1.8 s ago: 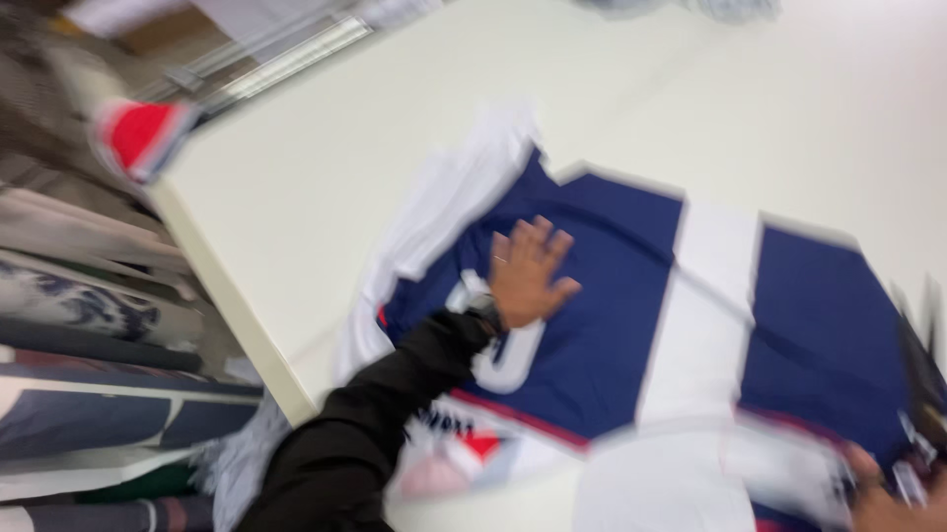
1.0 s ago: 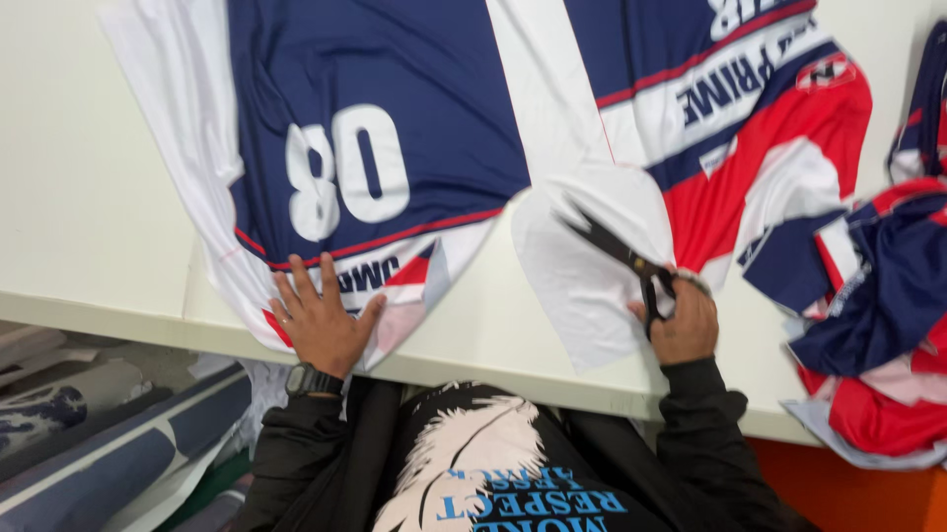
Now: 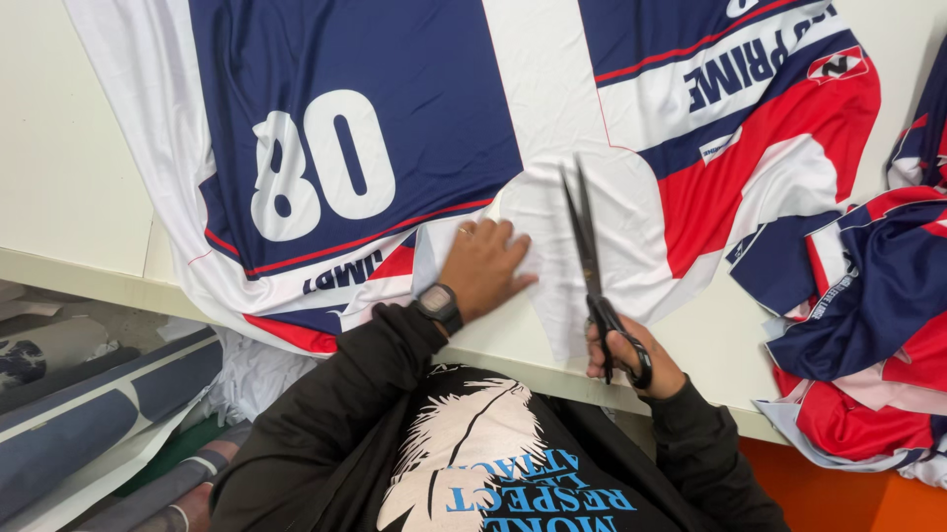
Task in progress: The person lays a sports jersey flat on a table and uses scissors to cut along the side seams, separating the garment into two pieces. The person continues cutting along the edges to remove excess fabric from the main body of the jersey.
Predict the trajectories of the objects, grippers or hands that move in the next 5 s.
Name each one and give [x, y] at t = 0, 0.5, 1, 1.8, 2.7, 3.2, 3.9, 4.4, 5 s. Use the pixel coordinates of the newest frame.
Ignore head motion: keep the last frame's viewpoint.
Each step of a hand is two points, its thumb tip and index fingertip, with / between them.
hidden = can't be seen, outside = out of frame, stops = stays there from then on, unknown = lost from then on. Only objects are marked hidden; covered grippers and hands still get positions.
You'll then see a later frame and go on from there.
large black scissors: [596, 296] [663, 300] [566, 272] [554, 238] [552, 236] [549, 236] [550, 205] [543, 198] [540, 199]
navy and red jersey panel with PRIME lettering: [718, 100] [728, 93] [675, 70] stops
left hand: [529, 273]/[518, 241] [589, 268]/[620, 227] [487, 227]/[469, 178] [491, 228]/[472, 184] unknown
right hand: [611, 333]/[591, 336] [698, 388]/[641, 355] [575, 313]/[575, 329] [559, 275]/[563, 300] [553, 275]/[562, 300] [552, 279]/[558, 295] [562, 243]/[567, 271] [552, 230]/[557, 261] [545, 233]/[553, 261]

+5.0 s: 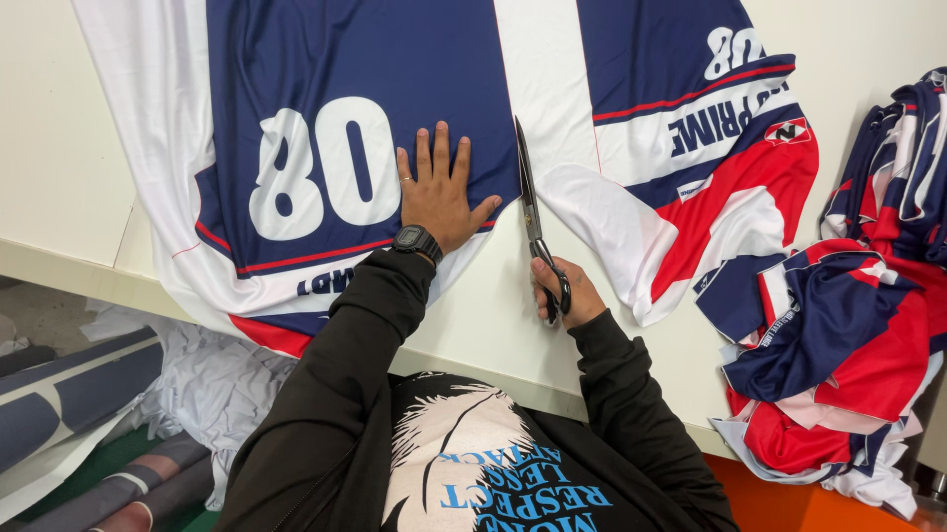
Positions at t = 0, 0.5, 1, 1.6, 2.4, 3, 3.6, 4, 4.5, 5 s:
large black scissors: [533, 225] [532, 224] [532, 199] [531, 193] [528, 154] [528, 152] [521, 125] [521, 113] [518, 94] [522, 83]
right hand: [536, 257]/[537, 284] [530, 257]/[534, 282] [535, 225]/[534, 257] [533, 218]/[535, 250] [531, 176]/[531, 212] [529, 172]/[532, 207] [520, 147]/[528, 183] [523, 126]/[526, 166] [515, 118]/[523, 156] [523, 101]/[525, 144]

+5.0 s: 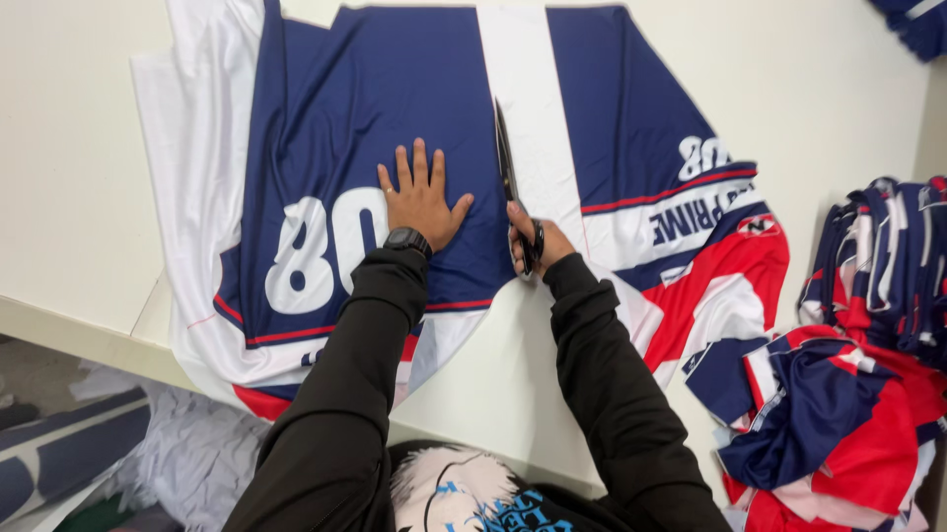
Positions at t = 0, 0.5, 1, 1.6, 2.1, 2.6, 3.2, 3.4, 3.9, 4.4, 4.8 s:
large black scissors: [509, 188] [509, 183] [508, 160] [505, 148] [503, 137] [502, 137] [502, 115] [502, 115] [499, 101] [498, 95] [495, 77]
right hand: [510, 201]/[513, 236] [509, 200]/[513, 233] [510, 176]/[511, 212] [505, 163]/[508, 200] [502, 153]/[507, 189] [498, 153]/[506, 186] [503, 128]/[507, 167] [499, 129]/[506, 166] [501, 108]/[504, 148] [495, 107]/[503, 144] [497, 85]/[501, 128]

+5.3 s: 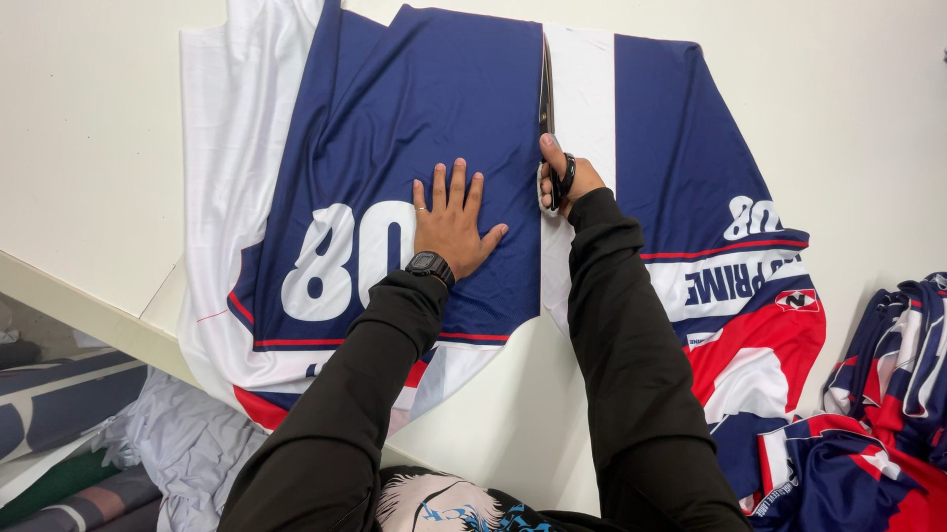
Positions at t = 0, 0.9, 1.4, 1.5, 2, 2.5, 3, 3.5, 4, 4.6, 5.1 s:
large black scissors: [547, 127] [547, 125] [701, 329] [758, 370] [526, 325] [546, 291] [615, 326] [588, 440] [819, 270] [787, 287] [650, 275]
navy jersey panel with large 08 and JMDT: [371, 201] [371, 201] [371, 201] [371, 201] [347, 243] [410, 276] [532, 268] [512, 323] [537, 234] [561, 138] [553, 193]
navy and red jersey panel with PRIME lettering: [703, 266] [703, 266] [718, 308] [711, 363] [688, 462] stops
left hand: [503, 227]/[476, 173] [499, 233]/[474, 177] [486, 242]/[458, 188] [468, 269]/[444, 217] [383, 465]/[376, 445] [327, 411]/[322, 386] [380, 368]/[389, 333] [298, 419]/[312, 367] [373, 100]/[351, 90] [352, 128]/[358, 116] [376, 251]/[376, 222]
right hand: [545, 135]/[545, 171] [547, 137]/[546, 170] [673, 370]/[704, 371] [717, 413]/[751, 425] [519, 381]/[541, 367] [565, 325]/[585, 300] [602, 371]/[627, 363] [565, 500]/[577, 468] [775, 251]/[820, 263] [735, 305]/[737, 300] [614, 319]/[644, 319]

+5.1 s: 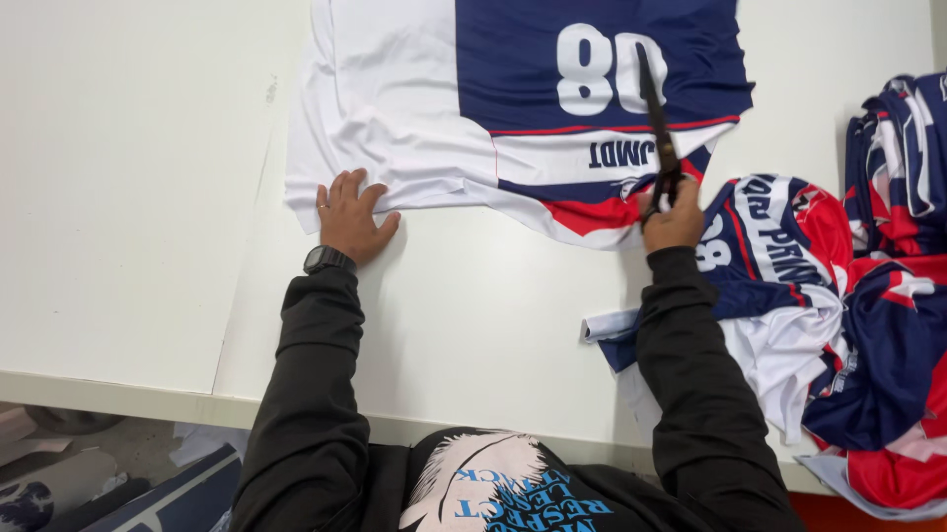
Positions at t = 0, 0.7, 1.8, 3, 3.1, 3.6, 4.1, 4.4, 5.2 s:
large black scissors: [661, 137] [586, 267] [538, 426] [519, 385] [519, 383] [517, 357] [517, 353] [515, 354] [516, 337]
navy jersey panel with large 08 and JMDT: [533, 96] [528, 164] [497, 194] stops
left hand: [392, 219]/[381, 194] [423, 305]/[414, 267] [485, 321]/[489, 305] [487, 316]/[486, 307] [487, 316]/[486, 309] [486, 317]/[485, 308] [485, 316]/[485, 308] [485, 316]/[484, 308] [491, 276]/[478, 244]
right hand: [640, 196]/[670, 184] [593, 305]/[621, 289] [538, 485]/[529, 491] [506, 423]/[507, 445] [511, 422]/[508, 445] [508, 391]/[507, 418] [503, 388]/[504, 413] [499, 388]/[500, 412] [507, 365]/[505, 393]

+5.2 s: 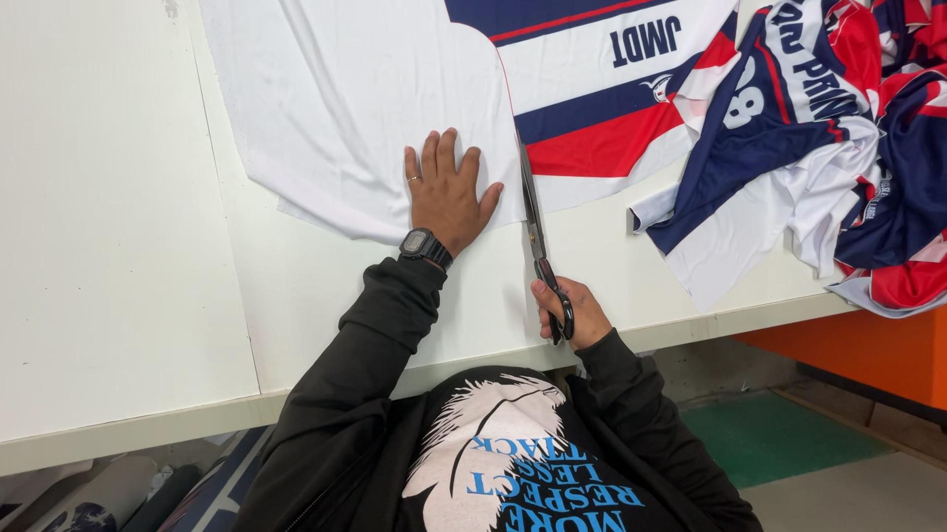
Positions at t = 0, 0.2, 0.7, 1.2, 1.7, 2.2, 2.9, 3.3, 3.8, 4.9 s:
large black scissors: [539, 247] [538, 246] [538, 244] [536, 219] [535, 222] [534, 203] [533, 184] [533, 183] [536, 171] [560, 157]
right hand: [536, 279]/[538, 306] [535, 278]/[539, 305] [535, 278]/[539, 306] [536, 255]/[541, 286] [535, 255]/[539, 285] [531, 238]/[538, 268] [536, 218]/[543, 249] [535, 216]/[544, 246] [542, 201]/[549, 232] [565, 186]/[581, 213]

